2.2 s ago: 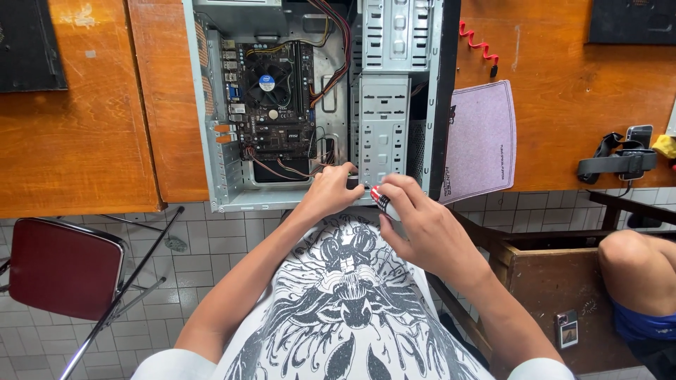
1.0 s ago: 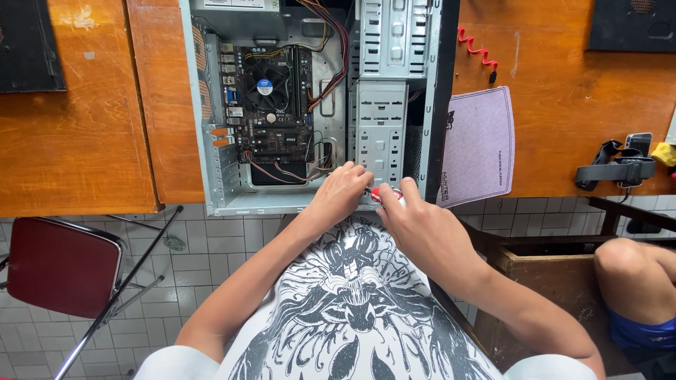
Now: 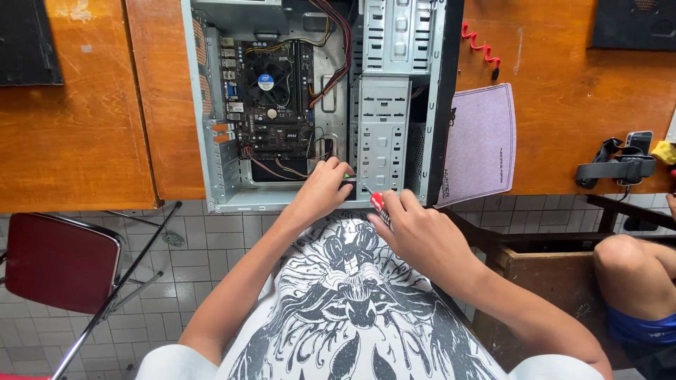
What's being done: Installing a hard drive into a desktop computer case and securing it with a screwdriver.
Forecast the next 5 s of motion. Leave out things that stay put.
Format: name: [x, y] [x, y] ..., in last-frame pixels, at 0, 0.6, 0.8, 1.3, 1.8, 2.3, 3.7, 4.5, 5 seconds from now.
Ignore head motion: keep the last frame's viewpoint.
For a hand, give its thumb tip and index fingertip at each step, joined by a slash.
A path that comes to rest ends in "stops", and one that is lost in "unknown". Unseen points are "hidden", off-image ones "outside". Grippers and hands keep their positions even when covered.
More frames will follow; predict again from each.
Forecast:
screwdriver with stars-and-stripes handle: [379, 203] [374, 197] [374, 200] [373, 195] [373, 194] [374, 195] [376, 191] [380, 190] [385, 190]
left hand: [349, 187]/[349, 174] [341, 187]/[340, 175] [341, 186]/[340, 175] [342, 186]/[343, 177] [350, 189]/[355, 183] [355, 187]/[357, 182] [357, 187]/[362, 181] [355, 190]/[360, 182] [351, 174]/[359, 168]
right hand: [377, 220]/[388, 204] [377, 215]/[382, 196] [381, 215]/[374, 200] [376, 215]/[375, 193] [376, 213]/[379, 192] [375, 213]/[378, 187] [376, 212]/[369, 202] [375, 206]/[377, 192] [380, 204]/[382, 184]

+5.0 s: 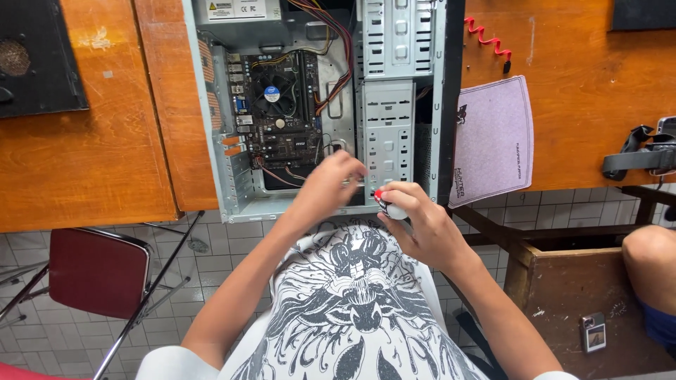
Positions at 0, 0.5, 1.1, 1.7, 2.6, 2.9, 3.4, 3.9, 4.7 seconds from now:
screwdriver with stars-and-stripes handle: [384, 199] [509, 152] [473, 156] [460, 154] stops
left hand: [356, 181]/[364, 175] [286, 169]/[277, 172] [283, 168]/[278, 180] [281, 169]/[278, 178] [283, 172]/[282, 181] [284, 170]/[279, 180] [288, 172]/[282, 185] [291, 168]/[285, 181] [293, 168]/[285, 180]
right hand: [382, 214]/[380, 195] [520, 167]/[566, 168] [484, 162]/[499, 167] [462, 162]/[473, 160] stops

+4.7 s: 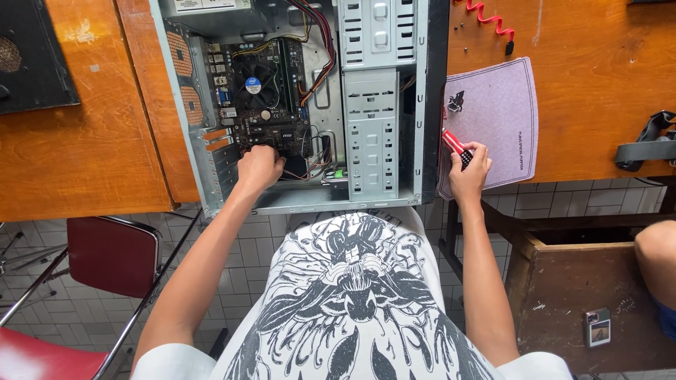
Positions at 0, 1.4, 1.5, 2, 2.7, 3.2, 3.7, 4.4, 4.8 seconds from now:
left hand: [280, 159]/[271, 171] [276, 163]/[275, 169] [276, 164]/[274, 172] [276, 168]/[279, 161] [284, 166]/[287, 161] [287, 132]/[289, 109] [291, 137]/[291, 110] [296, 94]/[284, 53] [296, 105]/[286, 66]

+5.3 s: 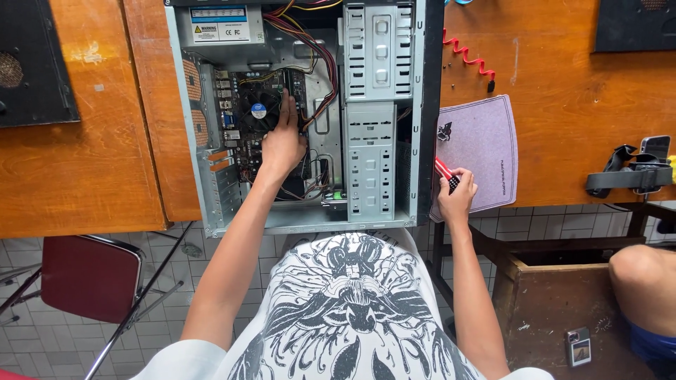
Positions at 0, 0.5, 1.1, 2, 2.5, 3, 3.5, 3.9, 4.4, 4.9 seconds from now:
left hand: [298, 138]/[293, 98] [296, 143]/[293, 106] [299, 162]/[294, 129] [309, 172]/[304, 153] [321, 178]/[316, 161] [321, 177]/[320, 166] [324, 175]/[326, 167] [323, 173]/[324, 162] [357, 208]/[348, 185] [353, 204]/[350, 146]
right hand: [441, 181]/[453, 175] [438, 183]/[451, 174] [438, 180]/[448, 170] [435, 176]/[448, 170] [434, 173]/[446, 167] [433, 172]/[447, 166] [432, 172]/[447, 166] [433, 172]/[447, 166] [433, 171]/[447, 165] [436, 158]/[451, 149]

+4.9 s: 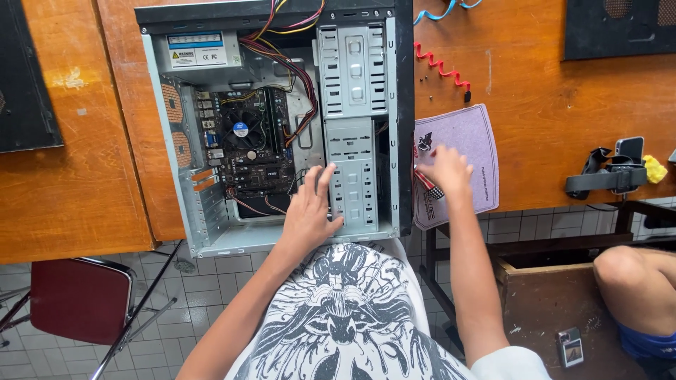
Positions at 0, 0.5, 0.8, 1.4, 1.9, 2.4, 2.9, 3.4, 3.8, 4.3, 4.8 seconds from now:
silver and black hard drive: hidden outside outside outside outside [441, 50] [299, 189] [279, 194] [277, 206] [299, 202] [305, 199]
left hand: [338, 220]/[331, 164] [336, 213]/[350, 174] [337, 216]/[352, 174] [335, 224]/[350, 175] [334, 218]/[349, 175] [361, 176]/[340, 116] [331, 224]/[271, 141] [285, 209]/[277, 175] [265, 216]/[268, 206] [279, 213]/[290, 200] [283, 207]/[298, 193]
right hand: [418, 169]/[433, 160] outside outside outside outside [451, 141]/[447, 55] [320, 238]/[303, 160] [293, 202]/[279, 181] [285, 209]/[278, 195] [386, 124]/[382, 127] [393, 124]/[386, 130]

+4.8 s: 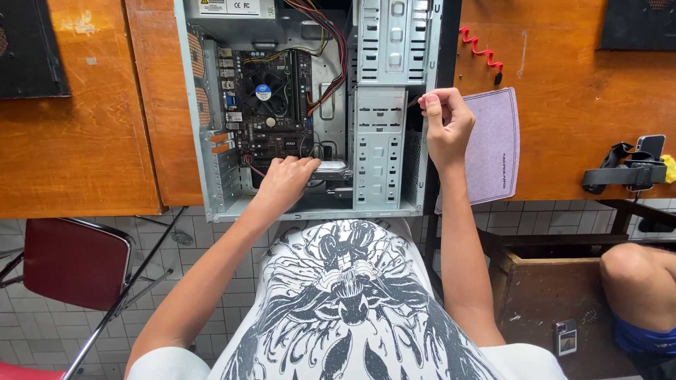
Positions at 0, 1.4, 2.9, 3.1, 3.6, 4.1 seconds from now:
silver and black hard drive: [324, 170] [338, 177] [343, 178] stops
left hand: [299, 178]/[316, 164] [339, 185]/[343, 168] [352, 183]/[358, 172] [359, 186]/[355, 177] [364, 185]/[353, 166] [363, 185]/[351, 166]
right hand: [433, 92]/[424, 98] [435, 90]/[426, 98] [435, 90]/[426, 98] [434, 90]/[426, 98] [466, 103]/[470, 94] [450, 67]/[456, 57]

